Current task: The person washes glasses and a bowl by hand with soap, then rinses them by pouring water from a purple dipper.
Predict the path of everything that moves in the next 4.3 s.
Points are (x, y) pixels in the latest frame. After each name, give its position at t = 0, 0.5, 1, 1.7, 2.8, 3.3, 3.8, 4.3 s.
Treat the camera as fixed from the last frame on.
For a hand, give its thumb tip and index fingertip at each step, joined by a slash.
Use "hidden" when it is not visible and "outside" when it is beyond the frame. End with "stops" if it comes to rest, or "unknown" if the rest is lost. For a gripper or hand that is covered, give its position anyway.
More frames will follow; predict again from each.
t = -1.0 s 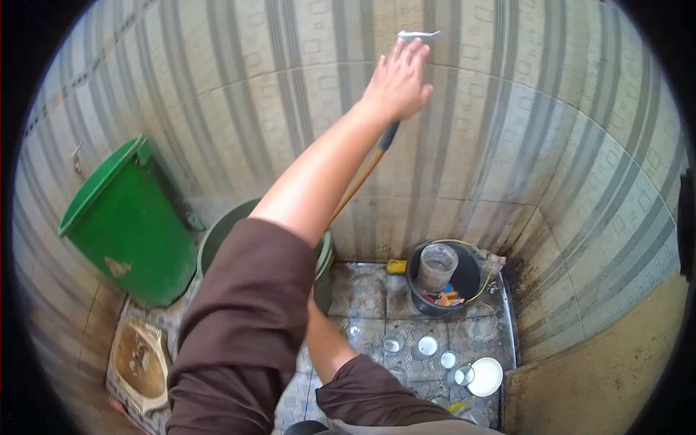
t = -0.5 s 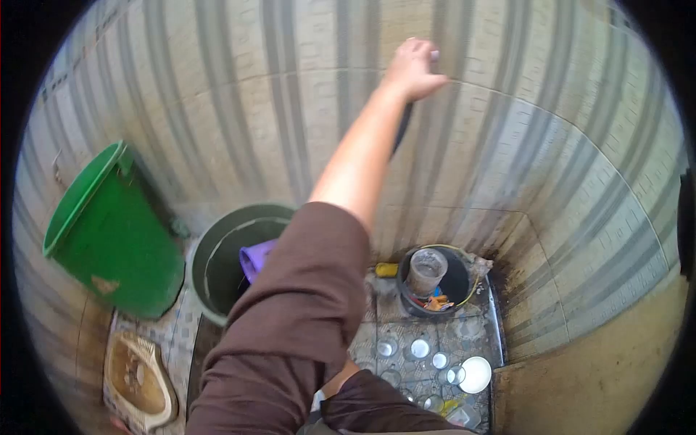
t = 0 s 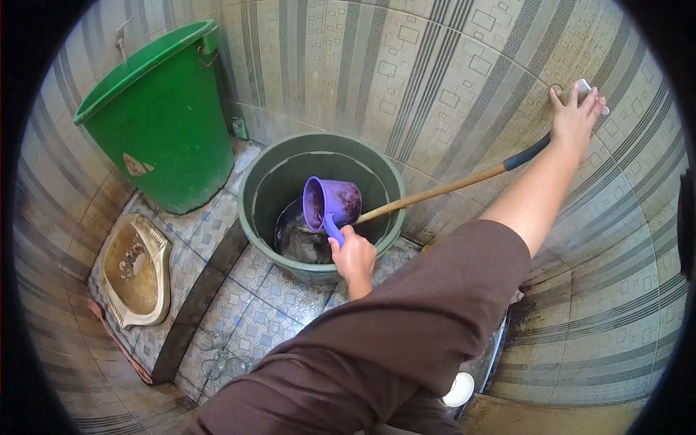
purple plastic dipper: (332, 204) (333, 204) (318, 216) (304, 223) (490, 394) (470, 410) (483, 405) (494, 404)
clear glass mug: (416, 403) (416, 403) (416, 403) (416, 403) (416, 403) (419, 399) (433, 383) (440, 374)
left hand: (589, 146)/(599, 99) (577, 149)/(586, 115) (281, 216)/(277, 195) (271, 206)/(261, 192) (409, 395)/(424, 373) (417, 408)/(420, 386) (437, 366)/(436, 357) (436, 353)/(444, 363)
right hand: (333, 240)/(343, 236) (334, 239)/(345, 234) (333, 242)/(335, 234) (306, 232)/(312, 235) (506, 406)/(502, 405) (479, 423)/(483, 421) (487, 427)/(492, 421) (487, 431)/(495, 427)

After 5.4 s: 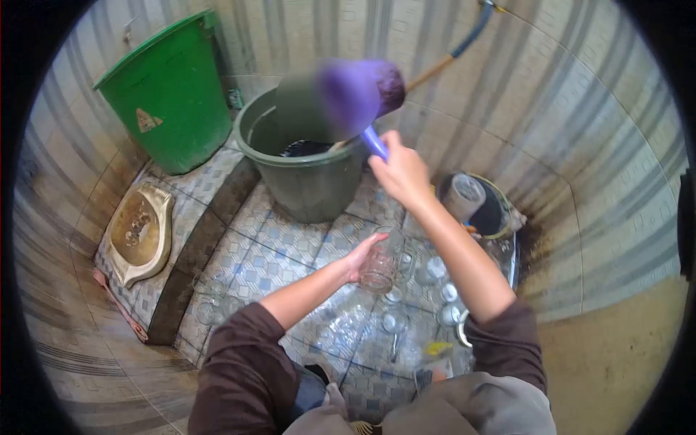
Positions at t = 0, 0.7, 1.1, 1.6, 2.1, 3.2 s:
purple plastic dipper: (361, 94) (300, 165) (294, 112) (445, 130) (486, 188) (472, 207)
clear glass mug: (380, 264) (320, 221) (338, 233) (418, 256) (445, 287) (442, 238)
left hand: (387, 234)/(394, 254) (315, 201)/(327, 212) (326, 206)/(343, 220) (427, 229)/(430, 241) (454, 257)/(454, 267) (445, 256)/(431, 224)
right hand: (378, 155)/(386, 144) (312, 170)/(314, 170) (326, 111)/(318, 116) (411, 224)/(417, 209) (462, 246)/(462, 247) (469, 263)/(471, 259)

